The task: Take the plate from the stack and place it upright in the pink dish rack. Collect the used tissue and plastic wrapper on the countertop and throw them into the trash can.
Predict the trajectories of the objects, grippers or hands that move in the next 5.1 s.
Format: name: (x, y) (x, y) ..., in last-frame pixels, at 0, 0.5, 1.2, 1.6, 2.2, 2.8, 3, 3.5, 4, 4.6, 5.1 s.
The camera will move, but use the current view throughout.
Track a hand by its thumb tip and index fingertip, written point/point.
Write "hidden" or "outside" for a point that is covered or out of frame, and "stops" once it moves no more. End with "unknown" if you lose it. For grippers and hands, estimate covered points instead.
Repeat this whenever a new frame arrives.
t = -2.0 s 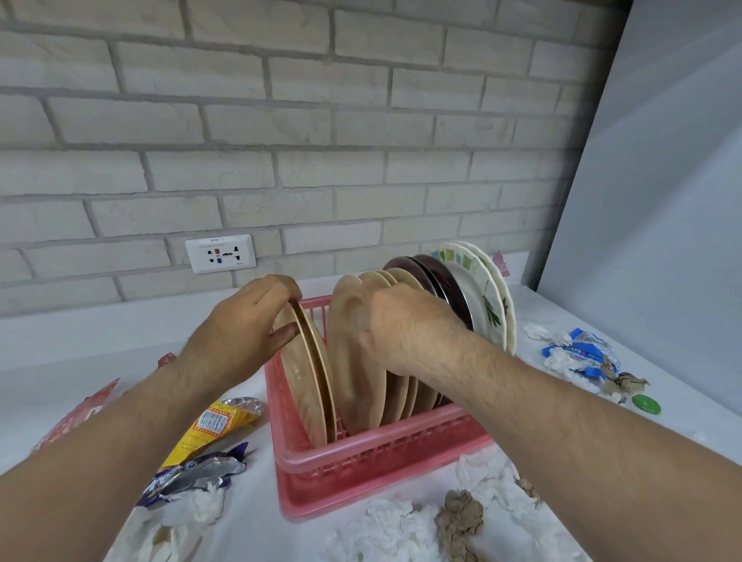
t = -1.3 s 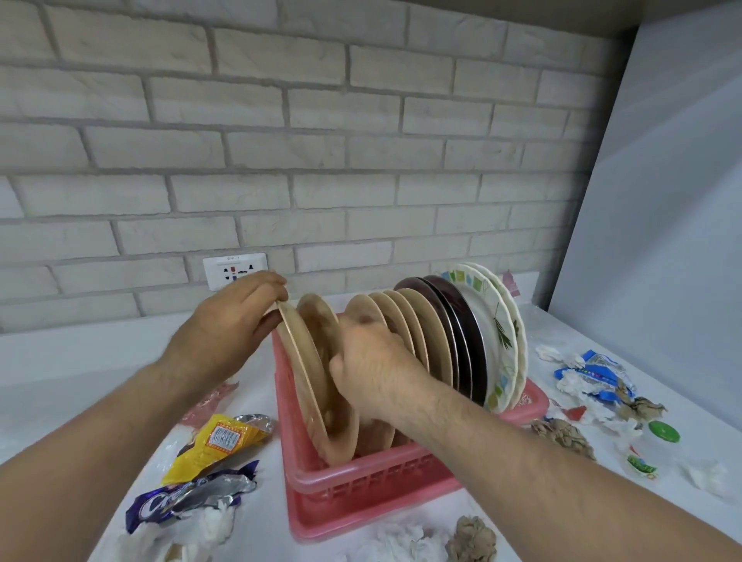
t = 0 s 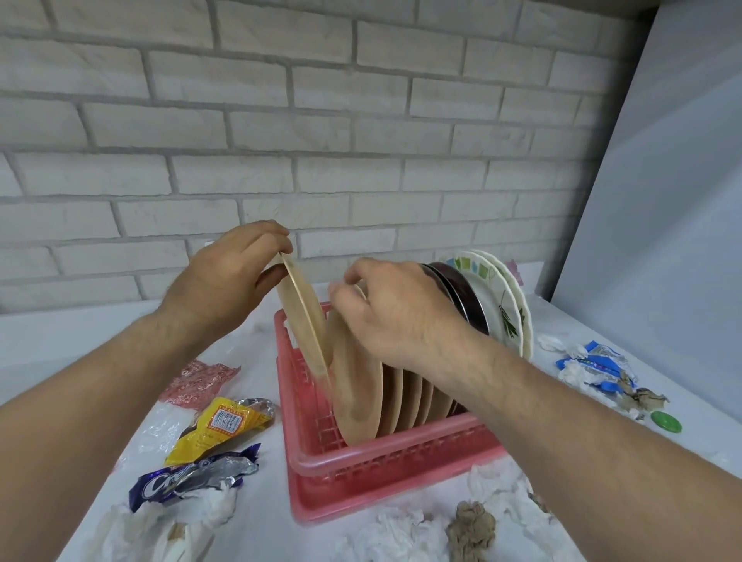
tan plate: (303, 321) (328, 341) (330, 378) (331, 381) (337, 378) (366, 362) stops
left hand: (277, 268)/(280, 250) (314, 271)/(332, 245) (329, 286)/(340, 277) (344, 293)/(355, 284) (349, 291)/(353, 271) (477, 336)/(470, 337) (513, 373)/(507, 380) (593, 438)/(576, 440) (726, 385)/(689, 379) (726, 377)/(679, 369) (676, 344)/(650, 338)
right hand: (332, 275)/(346, 280) (348, 343)/(338, 297) (344, 370)/(340, 312) (359, 393)/(354, 309) (367, 351)/(371, 331) (513, 373)/(497, 355) (550, 397)/(530, 377) (625, 448)/(596, 427) (729, 396)/(692, 379) (729, 382)/(696, 369) (694, 354)/(668, 345)

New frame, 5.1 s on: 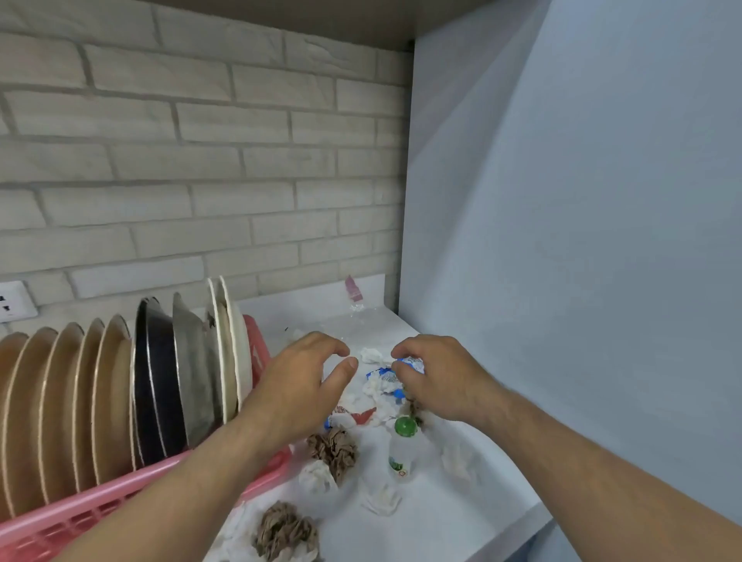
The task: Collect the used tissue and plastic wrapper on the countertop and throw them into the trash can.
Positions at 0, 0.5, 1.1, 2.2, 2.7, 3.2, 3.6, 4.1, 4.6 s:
clear wrapper with pink end: (354, 294) (354, 294) (354, 294) (394, 343) (384, 313) (394, 309) (401, 291) (403, 288) (401, 303)
clear wrapper with red strip: (362, 416) (362, 416) (362, 416) (362, 416) (357, 358) (369, 286) (367, 242) (348, 255) (347, 267)
left hand: (354, 354)/(352, 349) (379, 317)/(372, 319) (345, 307)/(341, 305) (373, 346)/(346, 336) (343, 307)/(334, 310) (340, 284)/(331, 276) (332, 257)/(337, 245) (320, 269)/(321, 263) (330, 287)/(324, 276)
right hand: (397, 358)/(390, 352) (402, 331)/(397, 326) (364, 335)/(361, 317) (389, 304)/(376, 302) (385, 313)/(381, 289) (383, 288)/(392, 290) (393, 293)/(404, 291) (397, 277)/(405, 282) (397, 296)/(391, 291)

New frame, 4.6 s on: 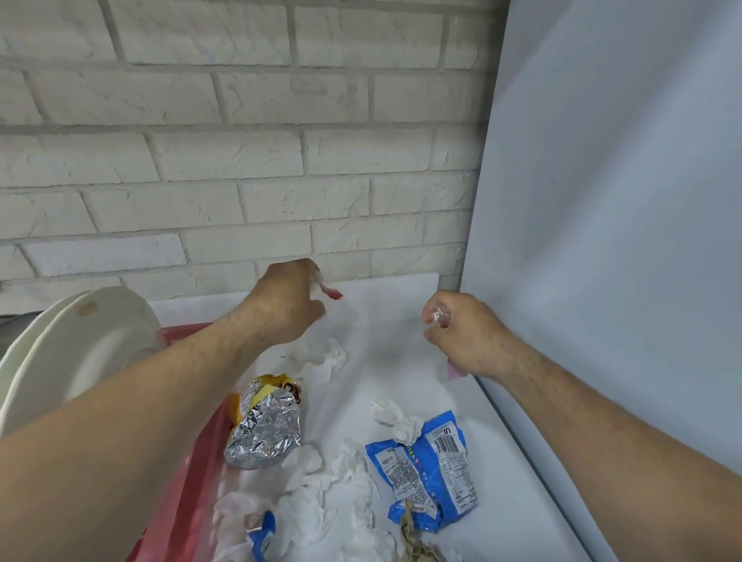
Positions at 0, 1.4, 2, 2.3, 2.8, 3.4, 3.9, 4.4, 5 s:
clear wrapper with pink end: (445, 336) (405, 372) (411, 383) (360, 485) outside hidden hidden hidden hidden
clear wrapper with red strip: (328, 289) (318, 355) (342, 316) (252, 368) outside hidden hidden outside outside
small white tissue: (320, 357) (368, 333) (399, 340) (323, 391) outside hidden hidden outside outside
left hand: (324, 304)/(320, 284) (310, 354)/(308, 345) (324, 310)/(342, 316) (278, 336)/(286, 355) (19, 487)/(62, 455) outside unknown
right hand: (434, 332)/(422, 324) (376, 341)/(378, 346) (420, 340)/(397, 339) (351, 374)/(356, 395) outside/(235, 548) outside unknown

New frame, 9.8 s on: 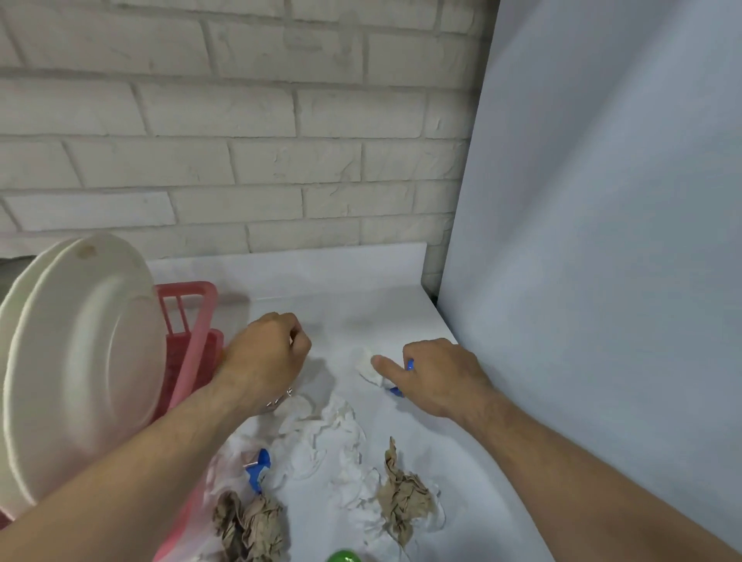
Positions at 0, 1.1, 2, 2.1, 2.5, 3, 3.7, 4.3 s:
blue snack wrapper: (402, 378) (406, 367) (297, 531) outside outside hidden outside outside
yellow and silver foil wrapper: (282, 392) (289, 333) (201, 440) (168, 485) outside outside outside outside
left hand: (296, 332)/(298, 345) (273, 346)/(282, 327) (213, 465)/(202, 457) (177, 502)/(164, 504) outside unknown
right hand: (387, 359)/(421, 382) (383, 346)/(407, 363) (318, 479)/(319, 479) (289, 546)/(288, 547) outside outside outside outside

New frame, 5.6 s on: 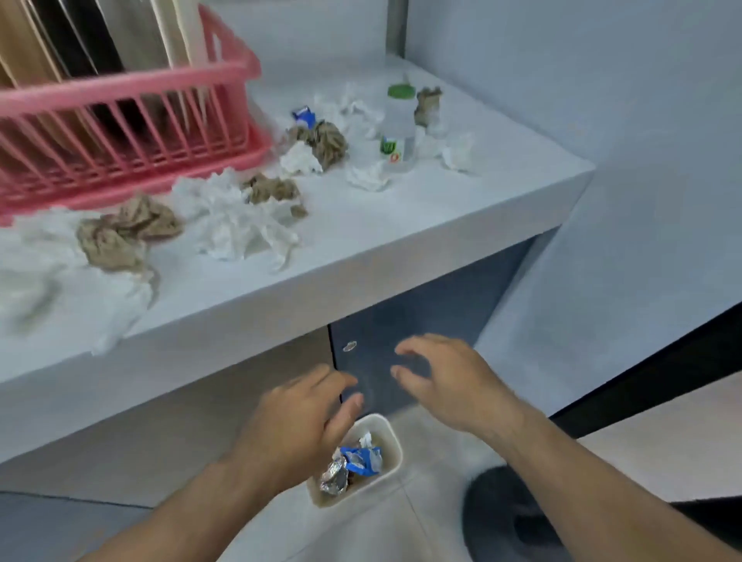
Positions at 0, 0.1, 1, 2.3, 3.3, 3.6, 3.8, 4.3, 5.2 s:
crumpled white tissue: (344, 112) (344, 112) (344, 112) (362, 65) (333, 106) (337, 64) (338, 18) (328, 24) (290, 85)
white tissue scrap: hidden hidden hidden (436, 101) (455, 51) (435, 77) (429, 106) (439, 66) hidden
crumpled brown napkin: (428, 105) (428, 105) (428, 105) (428, 105) (428, 105) (428, 105) (414, 103) (425, 66) hidden
left hand: (358, 396)/(355, 391) (381, 355)/(376, 352) (323, 40)/(330, 64) (360, 58)/(356, 71) (331, 94)/(315, 101) (325, 43)/(321, 51) (331, 4)/(341, 0) (325, 26)/(341, 33) (334, 75)/(298, 116)
right hand: (391, 364)/(392, 348) (413, 325)/(411, 312) (452, 31)/(442, 48) (440, 97)/(427, 99) (430, 52)/(461, 64) (424, 78)/(408, 76) (408, 110)/(410, 119) (438, 79)/(428, 77) (391, 64)/(422, 105)

